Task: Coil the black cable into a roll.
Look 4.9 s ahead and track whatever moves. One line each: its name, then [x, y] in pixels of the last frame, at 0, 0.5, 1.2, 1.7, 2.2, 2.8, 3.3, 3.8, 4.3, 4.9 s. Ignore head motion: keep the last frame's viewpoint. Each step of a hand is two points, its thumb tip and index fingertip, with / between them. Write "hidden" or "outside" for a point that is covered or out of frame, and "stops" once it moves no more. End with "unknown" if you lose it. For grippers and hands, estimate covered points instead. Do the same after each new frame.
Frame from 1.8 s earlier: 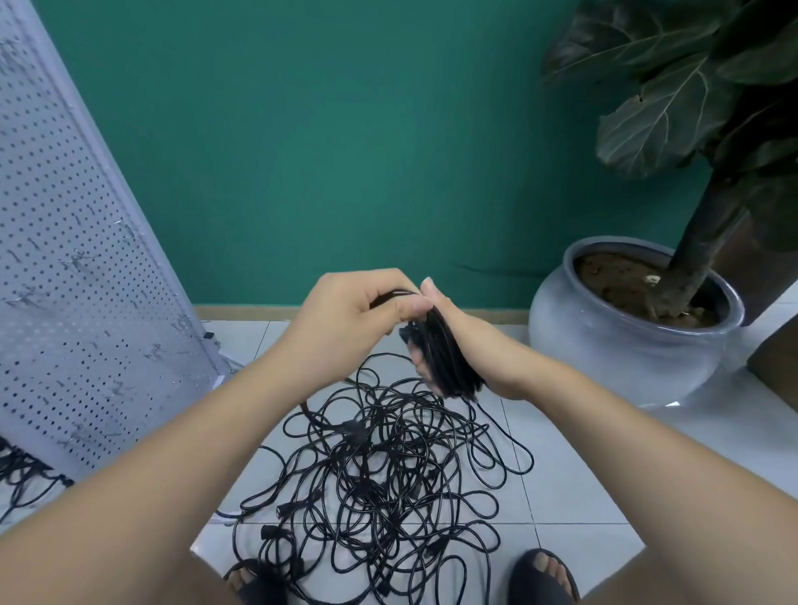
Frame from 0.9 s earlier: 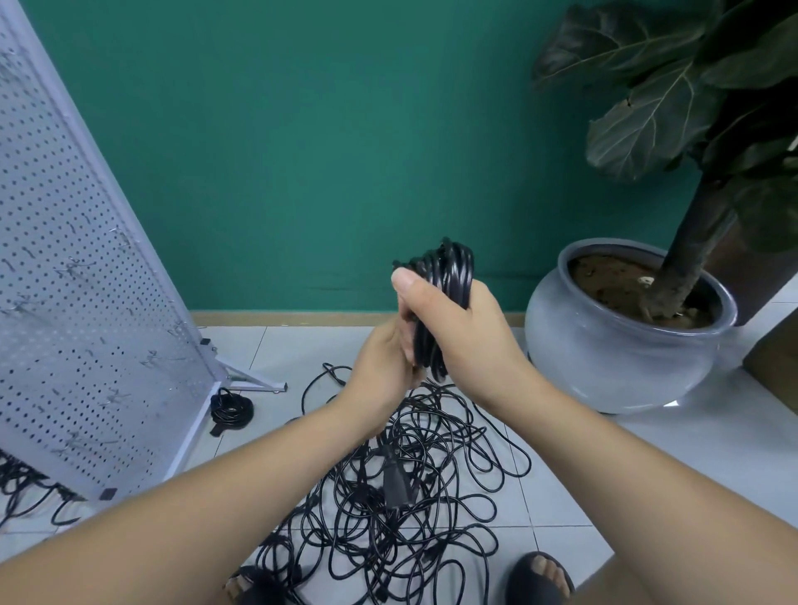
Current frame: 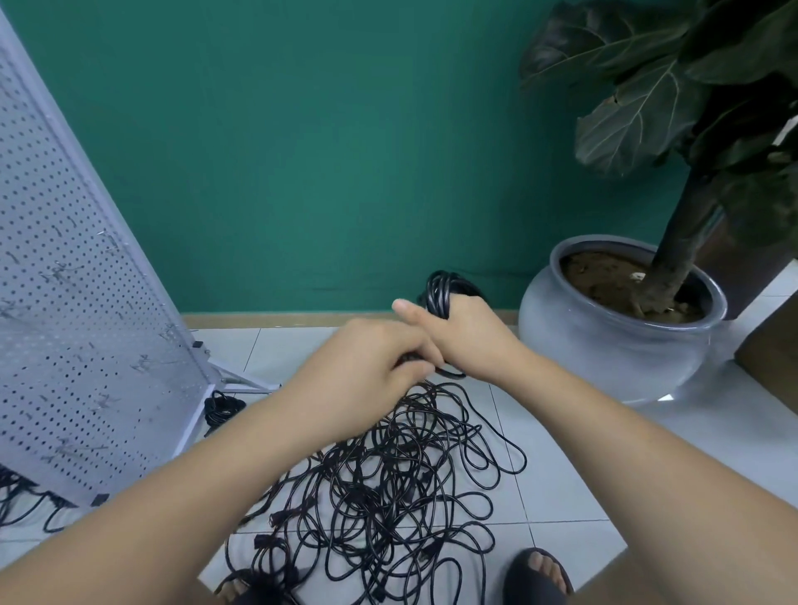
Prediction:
black power cable: [446, 306] [418, 346] [424, 325] [409, 319] [379, 321] [407, 315] [406, 323] [395, 305] stops
left hand: [426, 363]/[440, 364] [393, 328]/[374, 311] [426, 337]/[402, 314] [405, 317]/[385, 289] [381, 307]/[366, 273] [391, 308]/[393, 272] [405, 332]/[399, 280] [409, 302]/[394, 263] [404, 300]/[396, 257] [398, 318]/[405, 262]
right hand: [396, 299]/[446, 334] [384, 292]/[389, 363] [373, 379]/[359, 354] [366, 371]/[386, 322] [412, 289]/[428, 264] [411, 295]/[415, 298] [408, 280]/[401, 275] [411, 281]/[427, 294] [423, 273]/[413, 272] [423, 284]/[428, 299]

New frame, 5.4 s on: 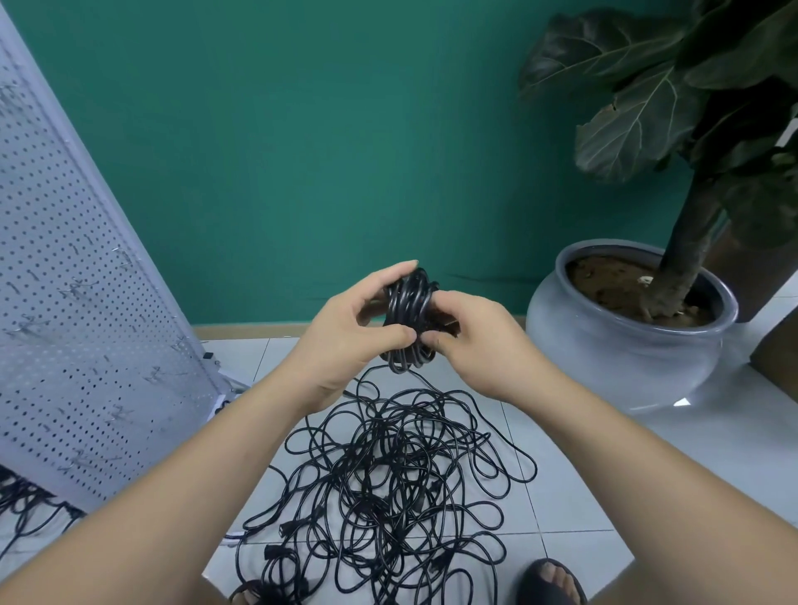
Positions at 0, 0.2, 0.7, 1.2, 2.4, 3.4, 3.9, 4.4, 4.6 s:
black power cable: [409, 319] [411, 323] [404, 335] [428, 369] [442, 344] [427, 352] [414, 347] [411, 335] [405, 336]
left hand: [407, 336]/[416, 267] [372, 326]/[411, 272] [392, 326]/[408, 276] [400, 353]/[409, 304] [324, 292]/[338, 296] [425, 363]/[405, 300] [420, 365]/[385, 306] [417, 334]/[383, 289] [412, 341]/[383, 291]
right hand: [426, 337]/[413, 322] [436, 325]/[436, 313] [427, 324]/[439, 310] [405, 354]/[398, 323] [476, 322]/[479, 313] [429, 348]/[440, 332] [429, 347]/[433, 324] [419, 328]/[426, 309] [407, 338]/[422, 313]

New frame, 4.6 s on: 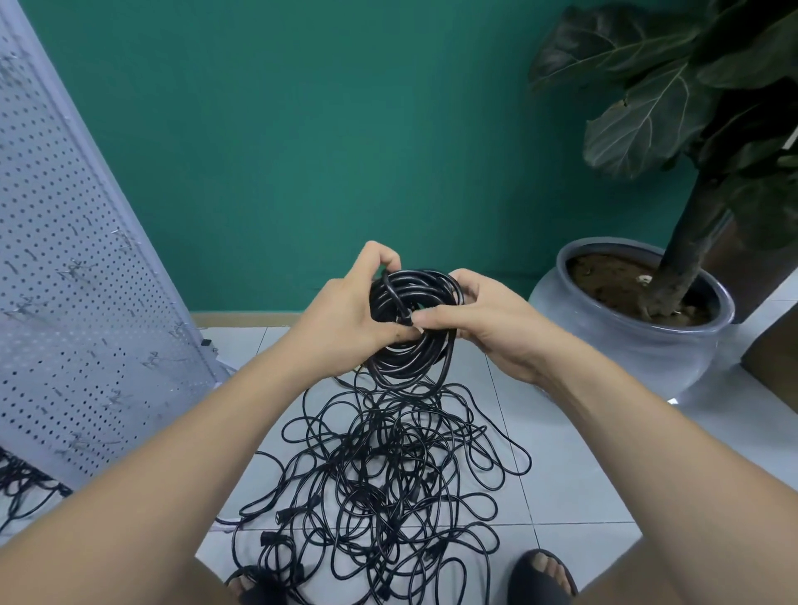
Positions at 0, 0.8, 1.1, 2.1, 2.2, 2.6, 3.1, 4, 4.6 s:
black power cable: [413, 326] [416, 322] [412, 343] [390, 352] [389, 355] [363, 334] [392, 317] [404, 322] [386, 326]
left hand: [420, 331]/[393, 280] [411, 305]/[397, 280] [412, 320]/[402, 295] [393, 325]/[401, 304] [396, 333]/[398, 320] [381, 306]/[371, 311] [409, 284]/[375, 301] [393, 286]/[395, 305] [418, 305]/[404, 302]
right hand: [416, 328]/[429, 304] [421, 288]/[440, 293] [441, 322]/[420, 300] [454, 315]/[465, 315] [464, 312]/[476, 312] [478, 289]/[488, 299] [414, 311]/[441, 310] [391, 336]/[418, 263] [406, 320]/[420, 298]

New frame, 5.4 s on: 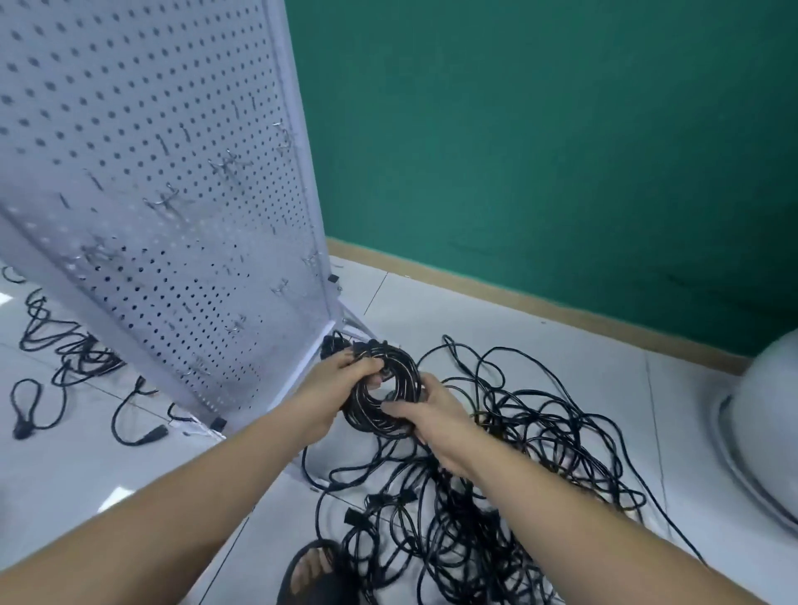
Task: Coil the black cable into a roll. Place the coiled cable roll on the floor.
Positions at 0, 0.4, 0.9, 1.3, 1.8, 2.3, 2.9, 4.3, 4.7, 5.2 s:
black power cable: [382, 388] [328, 391] [328, 393] [334, 392] [331, 389] [334, 396] [348, 385] [345, 416] [344, 426] [325, 403]
left hand: [381, 364]/[379, 365] [316, 374]/[325, 380] [312, 390]/[322, 395] [316, 389]/[319, 402] [303, 385]/[294, 381] [331, 397]/[322, 389] [344, 384]/[321, 374] [349, 405]/[340, 382] [351, 395]/[338, 409] [338, 378]/[319, 378]
right hand: [381, 410]/[397, 382] [342, 409]/[341, 389] [348, 402]/[352, 396] [373, 440]/[367, 426] [350, 396]/[365, 384] [338, 390]/[347, 391] [357, 380]/[361, 376] [348, 397]/[342, 398] [353, 387]/[345, 392] [354, 373]/[352, 375]

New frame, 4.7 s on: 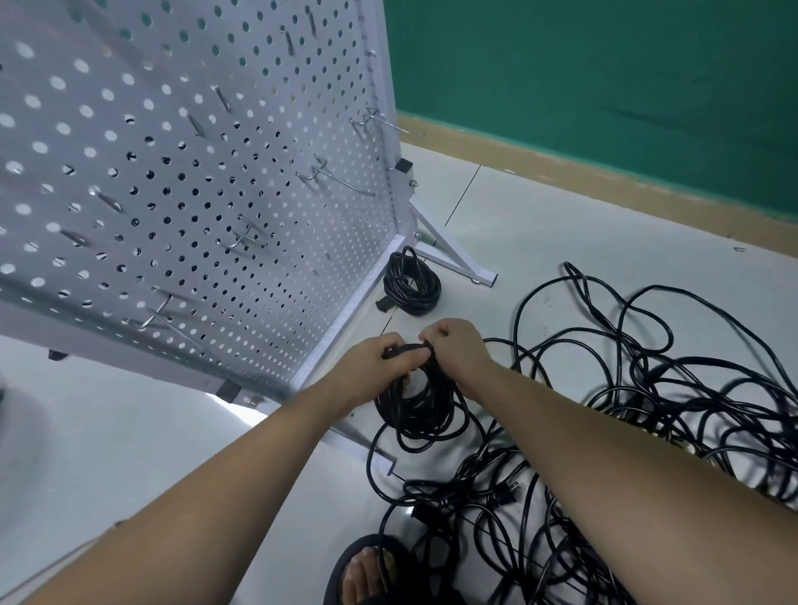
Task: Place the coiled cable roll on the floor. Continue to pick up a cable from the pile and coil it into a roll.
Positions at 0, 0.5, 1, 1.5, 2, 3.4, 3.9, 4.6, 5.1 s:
black power cable: [418, 394] [387, 356] [396, 337] [410, 334] [411, 367] stops
left hand: [429, 352]/[409, 367] [410, 322]/[383, 319] [403, 359]/[393, 323] [418, 340]/[414, 295] [472, 384]/[475, 362] outside unknown
right hand: [430, 333]/[418, 340] [433, 313]/[429, 315] [436, 337]/[439, 324] [450, 339]/[447, 327] [566, 366]/[543, 361] outside unknown

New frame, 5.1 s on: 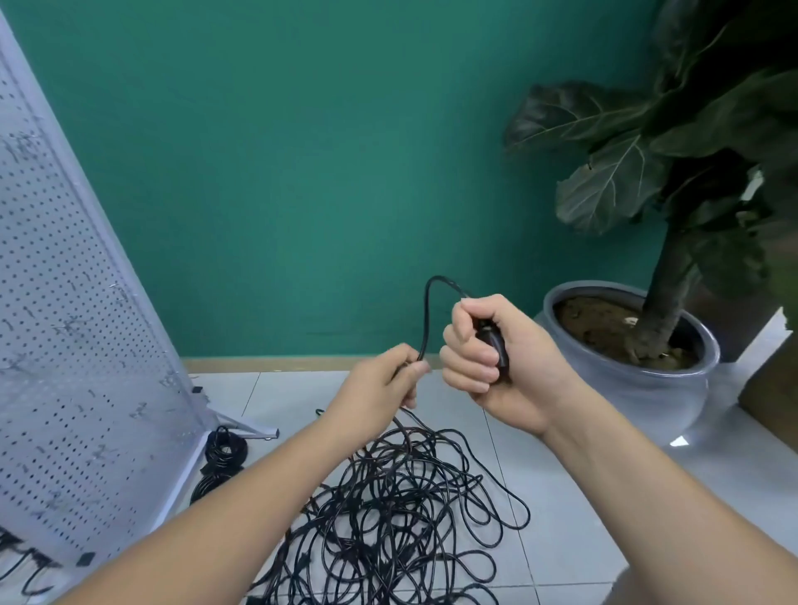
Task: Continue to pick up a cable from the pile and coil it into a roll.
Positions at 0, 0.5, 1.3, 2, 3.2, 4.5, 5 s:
black power cable: [444, 284] [491, 377] [415, 377] [426, 348] [399, 390] [414, 398] [433, 340]
left hand: [424, 363]/[419, 379] [474, 432]/[458, 452] [399, 332]/[401, 331] [395, 324]/[432, 373] [388, 327]/[376, 342] [416, 364]/[385, 369] [412, 341]/[438, 391]
right hand: [457, 311]/[472, 336] [473, 289]/[465, 316] [407, 319]/[391, 390] [422, 301]/[422, 335] [399, 327]/[396, 386] [405, 343]/[406, 404] [452, 277]/[421, 333]

